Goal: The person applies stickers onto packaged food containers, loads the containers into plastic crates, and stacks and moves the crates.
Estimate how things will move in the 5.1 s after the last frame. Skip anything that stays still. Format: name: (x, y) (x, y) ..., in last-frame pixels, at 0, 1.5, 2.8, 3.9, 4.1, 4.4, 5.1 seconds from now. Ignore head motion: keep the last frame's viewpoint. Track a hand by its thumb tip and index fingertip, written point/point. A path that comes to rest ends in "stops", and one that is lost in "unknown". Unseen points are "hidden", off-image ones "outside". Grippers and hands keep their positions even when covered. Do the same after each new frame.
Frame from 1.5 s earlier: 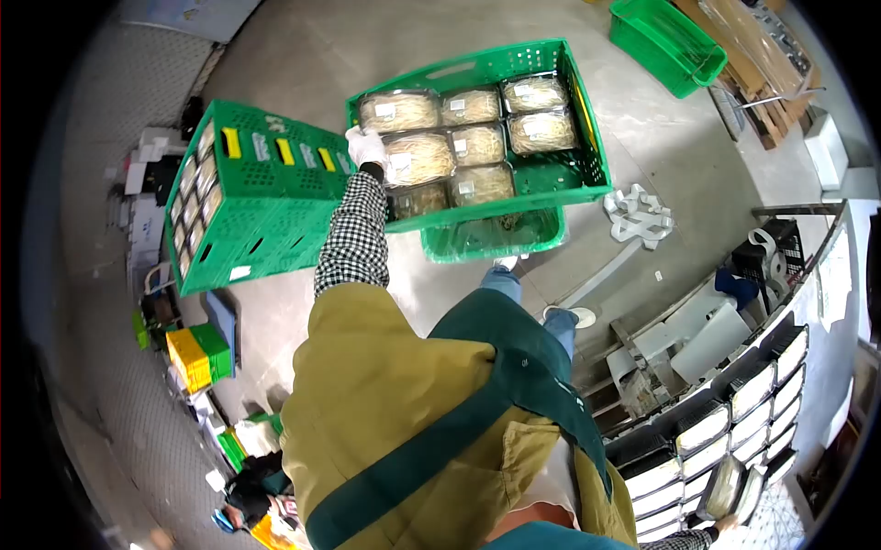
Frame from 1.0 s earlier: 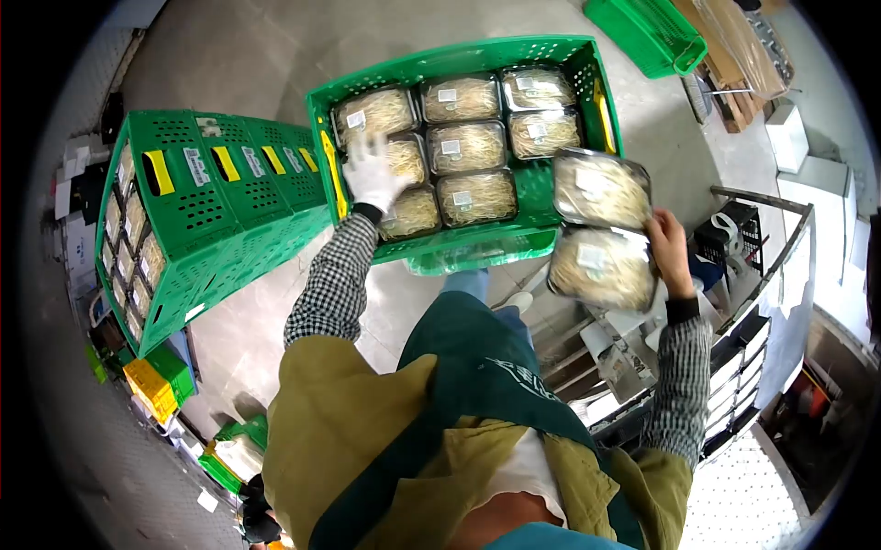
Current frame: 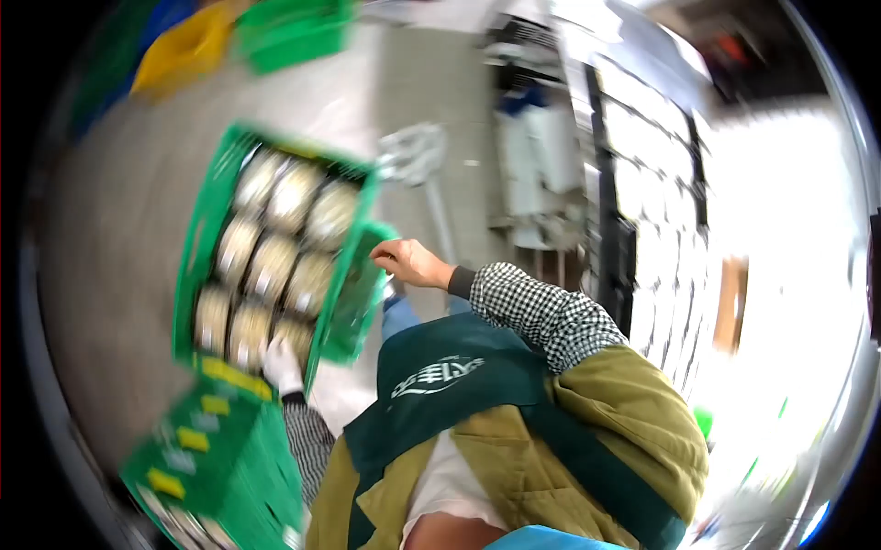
pair of bean sprout trays: hidden (424, 212) (284, 227) hidden hidden hidden hidden
pair of bean sprout trays: hidden hidden hidden (672, 299) (650, 265) (513, 269) (306, 300)
pair of bean sprout trays: hidden hidden hidden (676, 308) (680, 304) (686, 298) (704, 279)
left hand: (288, 338)/(283, 331) (373, 227)/(368, 234) (284, 258)/(267, 241) (675, 280)/(673, 271) (642, 249)/(636, 240) (484, 267)/(471, 271) (279, 315)/(271, 324)
right hand: (384, 262)/(381, 256) (720, 241)/(718, 248) (531, 246)/(531, 239) (686, 324)/(684, 327) (690, 317)/(690, 319) (697, 311)/(698, 314) (727, 277)/(731, 276)

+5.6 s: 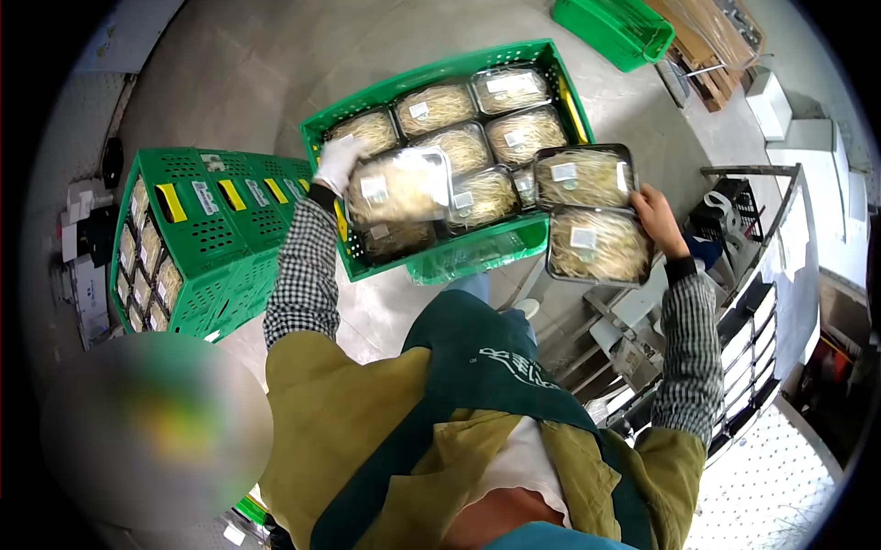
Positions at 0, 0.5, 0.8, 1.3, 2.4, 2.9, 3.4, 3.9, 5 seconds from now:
pair of bean sprout trays: (396, 203) (384, 170) (404, 167) (542, 139) hidden hidden hidden hidden hidden
pair of bean sprout trays: (592, 214) (557, 165) (503, 83) stops
pair of bean sprout trays: hidden hidden hidden hidden (756, 398) (771, 391) (743, 411) (755, 403) (296, 280)
pair of bean sprout trays: hidden hidden hidden hidden (668, 457) (694, 427) (694, 437) (692, 447) (444, 141)
left hand: (368, 140)/(370, 142) (343, 118)/(344, 124) (373, 119)/(370, 120) (530, 171)/(536, 161) (775, 359)/(781, 349) (785, 377)/(784, 377) (763, 401)/(763, 395) (774, 406)/(774, 403) (245, 300)/(236, 303)
right hand: (635, 199)/(635, 203) (556, 128)/(575, 124) (543, 101)/(533, 89) (660, 324)/(663, 317) (672, 479)/(671, 477) (708, 459)/(695, 463) (708, 468)/(702, 468) (719, 476)/(716, 478) (466, 154)/(458, 146)

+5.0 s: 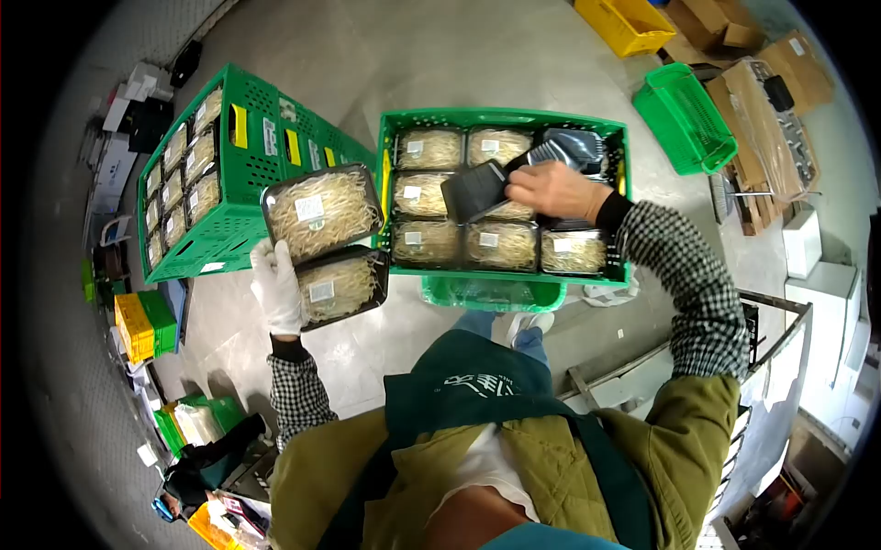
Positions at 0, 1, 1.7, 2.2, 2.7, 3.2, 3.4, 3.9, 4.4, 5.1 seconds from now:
pair of bean sprout trays: (328, 247) (504, 228) (507, 221) hidden hidden hidden hidden hidden hidden (506, 213)
pair of bean sprout trays: (507, 181) (585, 220) stops
single bean sprout tray: hidden hidden hidden (489, 544) (489, 544) (489, 544) (487, 543) (495, 547) (538, 510) (507, 382)
left hand: (282, 243)/(271, 242) (506, 221)/(506, 196) (487, 204)/(498, 175) (526, 237)/(497, 209) outside outside/(531, 549) outside/(524, 546) outside (578, 519)/(577, 514) (507, 364)/(499, 359)
right hand: (527, 200)/(523, 191) (507, 279)/(523, 221) (509, 276)/(524, 251) (595, 487)/(606, 484) outside outside outside outside outside outside

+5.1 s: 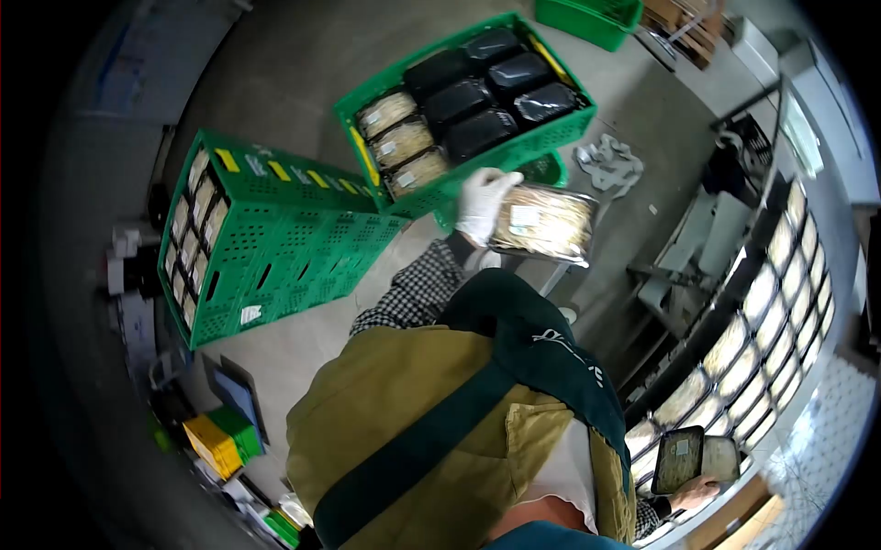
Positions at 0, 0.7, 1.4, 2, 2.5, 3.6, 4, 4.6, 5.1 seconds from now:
green plastic crate: (461, 113) (461, 113) (461, 113) (461, 113) (462, 114) (158, 261) (185, 253) (194, 255) (173, 225)
single bean sprout tray: (542, 224) (369, 248) (450, 131) (412, 177) (412, 177) hidden hidden hidden hidden
pair of bean sprout trays: (695, 461) (395, 118) (391, 127) (391, 127) (391, 127) hidden hidden hidden hidden
left hand: (516, 177)/(509, 182) (309, 234)/(309, 238) (410, 159)/(408, 172) (370, 169)/(351, 172) (365, 154)/(364, 162) (90, 307)/(94, 301) (120, 330)/(124, 325) (163, 325)/(169, 321) (305, 320)/(310, 320)
right hand: (715, 474)/(710, 483) (399, 94)/(392, 92) (416, 99)/(427, 97) (437, 117)/(431, 99) (540, 50)/(549, 61) unknown

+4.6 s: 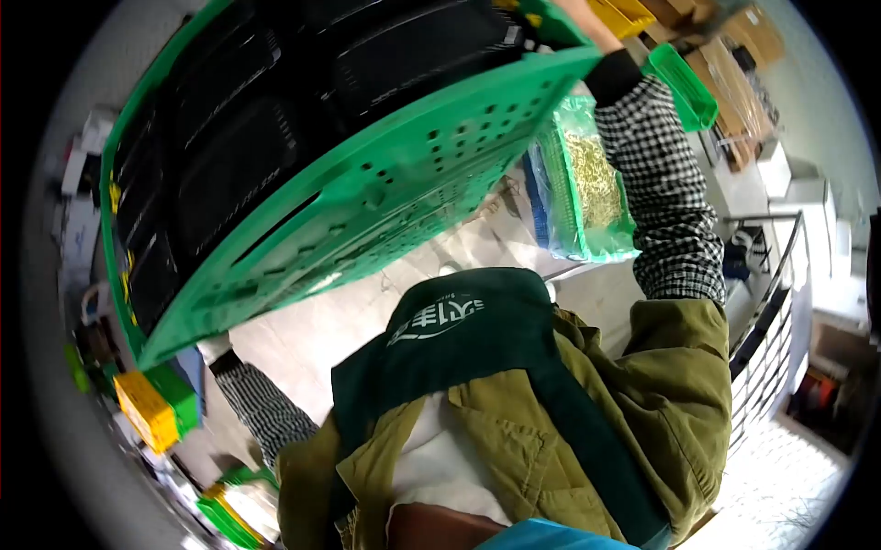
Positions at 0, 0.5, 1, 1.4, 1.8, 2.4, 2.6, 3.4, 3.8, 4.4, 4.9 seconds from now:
green plastic crate: (317, 151) (300, 83) stops
long metal hook with handle: hidden hidden hidden hidden hidden (519, 483) (539, 470) (543, 475) (532, 473) (523, 403) (395, 409)
left hand: (161, 254)/(170, 249) (372, 294)/(373, 294) (518, 255)/(519, 246) (450, 332)/(447, 336) (544, 322)/(542, 321) (497, 361)/(492, 336) (480, 377)/(483, 355) (469, 388)/(473, 366) (494, 374)/(503, 354) (527, 388)/(529, 389) (427, 378)/(431, 378)
right hand: outside (621, 401)/(615, 406) (552, 415)/(546, 414) (545, 432)/(540, 431) (519, 455)/(514, 452) (523, 462)/(518, 462) (523, 457)/(521, 457) (526, 455)/(522, 455) (522, 458)/(516, 452) (525, 438)/(522, 443) (429, 460)/(418, 440)

